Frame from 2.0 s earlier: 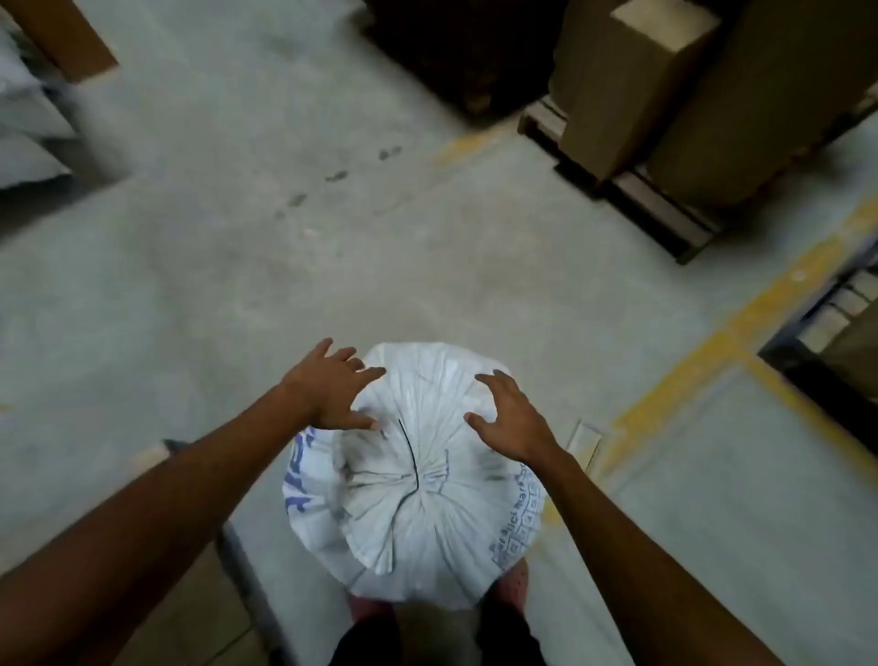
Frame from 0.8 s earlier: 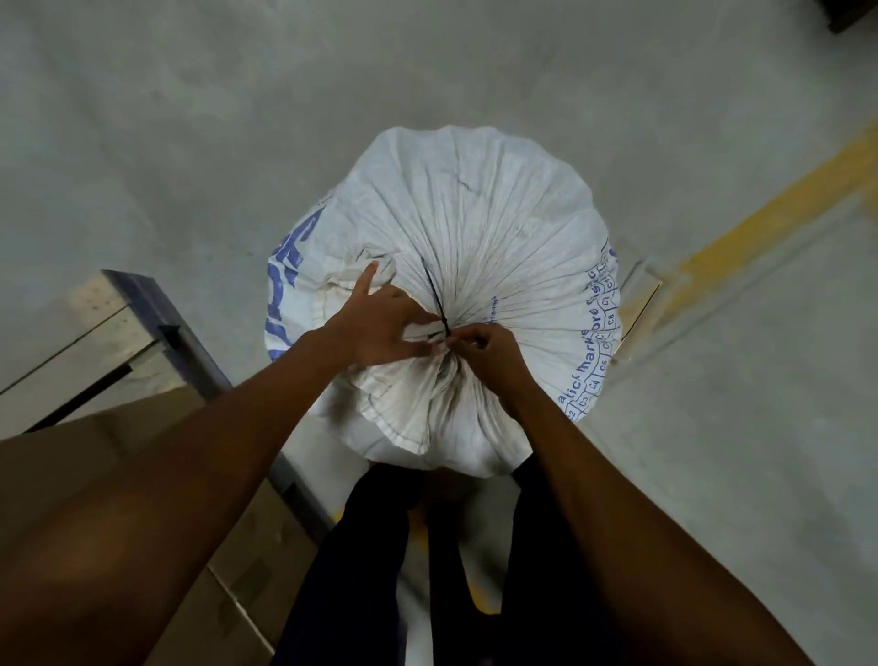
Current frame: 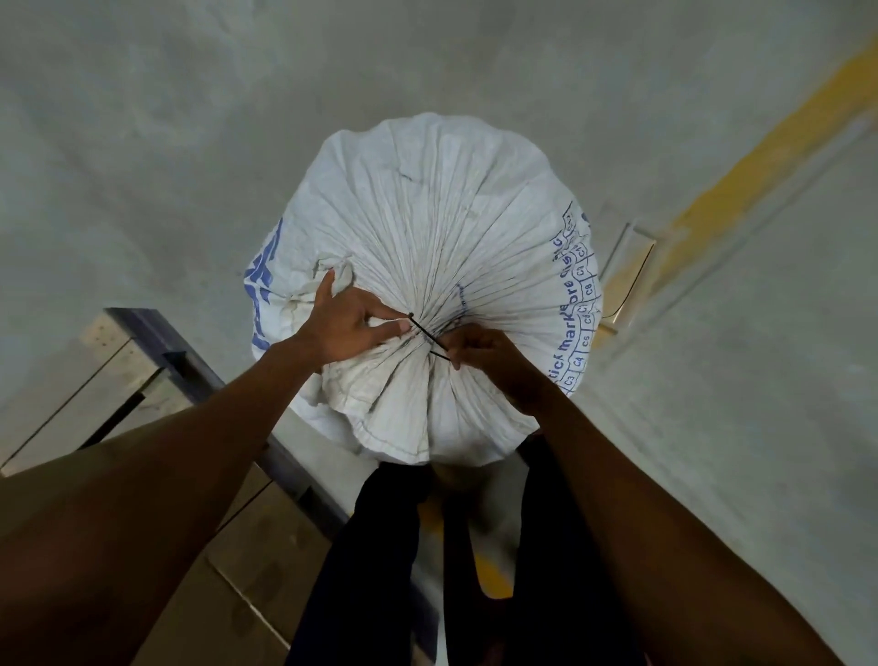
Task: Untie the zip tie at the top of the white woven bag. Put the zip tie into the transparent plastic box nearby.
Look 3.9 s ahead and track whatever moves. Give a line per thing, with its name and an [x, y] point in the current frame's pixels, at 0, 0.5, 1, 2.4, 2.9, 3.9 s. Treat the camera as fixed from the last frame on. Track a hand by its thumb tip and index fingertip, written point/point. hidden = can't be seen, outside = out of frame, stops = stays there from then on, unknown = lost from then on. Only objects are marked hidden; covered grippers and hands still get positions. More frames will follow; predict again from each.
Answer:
black zip tie: [438, 342] [436, 337] [432, 312] [437, 239] [668, 292] [631, 289]
left hand: [409, 319]/[412, 315] [415, 308]/[408, 311] [403, 273]/[403, 273] [396, 185]/[393, 193] [624, 261]/[606, 263] [610, 287]/[603, 283]
right hand: [450, 361]/[454, 367] [447, 354]/[444, 356] [444, 325]/[440, 337] [492, 226]/[471, 224] [700, 265]/[687, 263] [629, 304]/[631, 298]

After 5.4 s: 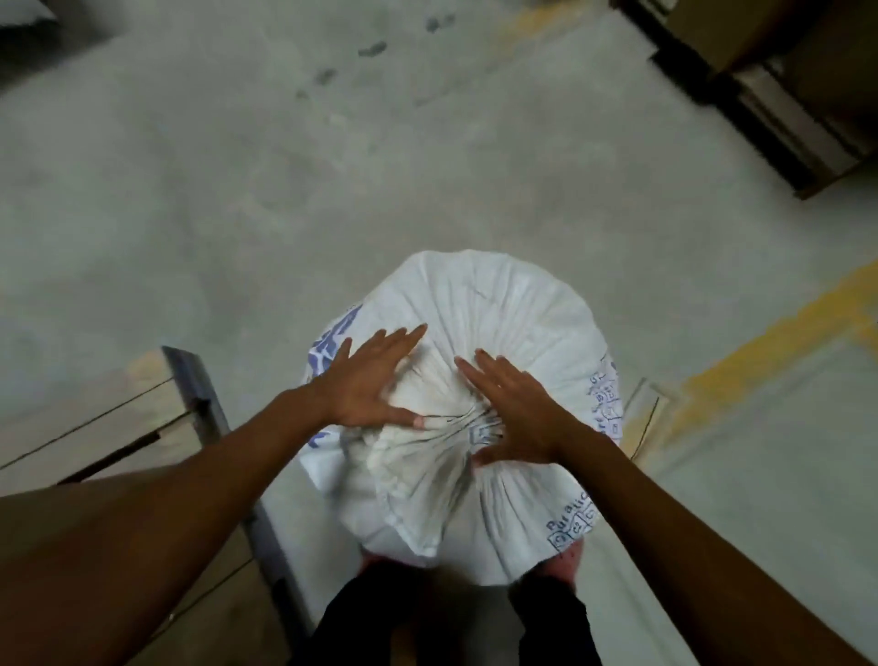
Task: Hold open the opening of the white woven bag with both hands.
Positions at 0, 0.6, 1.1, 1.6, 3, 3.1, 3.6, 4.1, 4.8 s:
left hand: [430, 423]/[423, 324] [329, 477]/[311, 364] [352, 504]/[337, 397] [392, 505]/[393, 438] [483, 510]/[437, 466] [485, 504]/[433, 465] [469, 498]/[439, 470] [466, 507]/[449, 464] [472, 538]/[462, 499]
right hand: [464, 466]/[463, 358] [406, 516]/[346, 439] [443, 515]/[410, 448] [469, 497]/[450, 425] [543, 488]/[530, 432] [539, 473]/[524, 424] [536, 507]/[491, 435] [522, 507]/[515, 470] [564, 528]/[528, 491]

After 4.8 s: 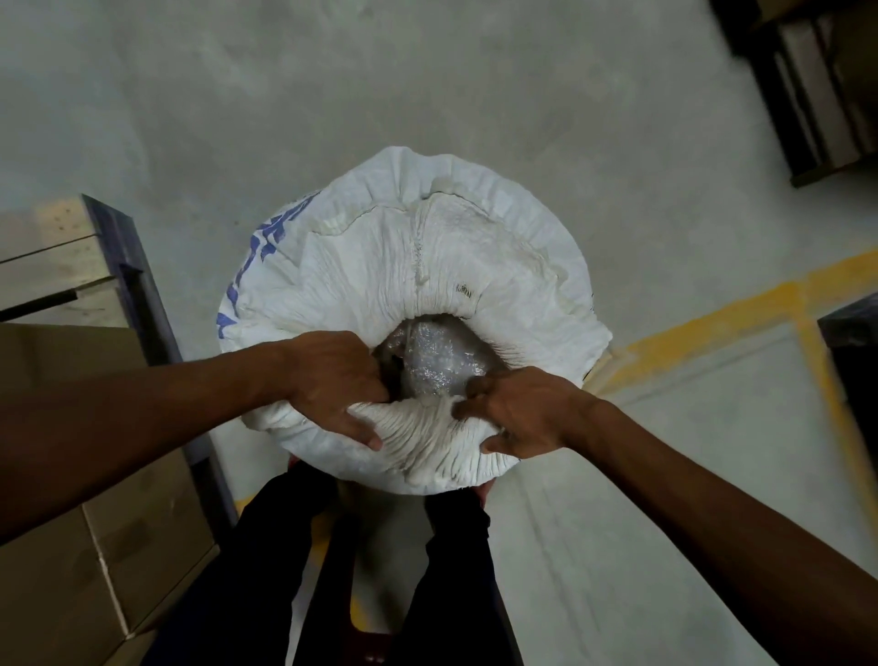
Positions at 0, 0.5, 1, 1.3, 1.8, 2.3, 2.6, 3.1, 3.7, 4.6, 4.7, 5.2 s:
left hand: [386, 439]/[385, 403] [384, 433]/[366, 418] [398, 365]/[375, 292] [384, 314]/[347, 300] [379, 268]/[347, 300] [365, 220]/[328, 256] [375, 275]/[341, 295] [354, 260]/[319, 281] [348, 309]/[333, 355] [324, 289]/[295, 330] [328, 291]/[292, 320] [376, 332]/[340, 330]
right hand: [478, 443]/[452, 406] [468, 448]/[453, 398] [453, 385]/[479, 312] [465, 335]/[500, 322] [505, 293]/[510, 322] [533, 229]/[504, 281] [493, 296]/[510, 320] [549, 315]/[518, 330] [504, 343]/[503, 377] [545, 329]/[522, 368] [540, 331]/[520, 365] [499, 343]/[477, 340]

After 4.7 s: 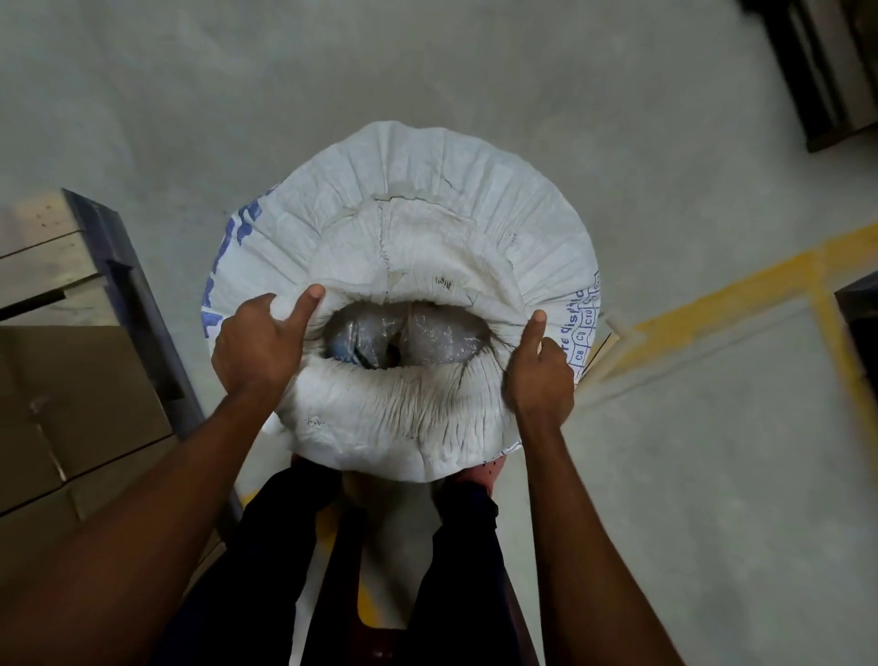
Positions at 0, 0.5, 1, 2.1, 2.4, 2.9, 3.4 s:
white woven bag: [401, 302] [403, 301] [400, 297] [398, 326] [400, 332] [402, 328] [401, 336]
left hand: [314, 279]/[280, 311] [365, 321]/[328, 321] [384, 280]/[371, 246] [336, 439]/[301, 433] [347, 466]/[338, 461] [360, 455]/[364, 439] [386, 491]/[334, 482]
right hand: [544, 314]/[524, 350] [499, 328]/[476, 326] [489, 276]/[474, 252] [472, 456]/[447, 415] [463, 475]/[485, 473] [468, 427]/[489, 465] [454, 456]/[451, 455]

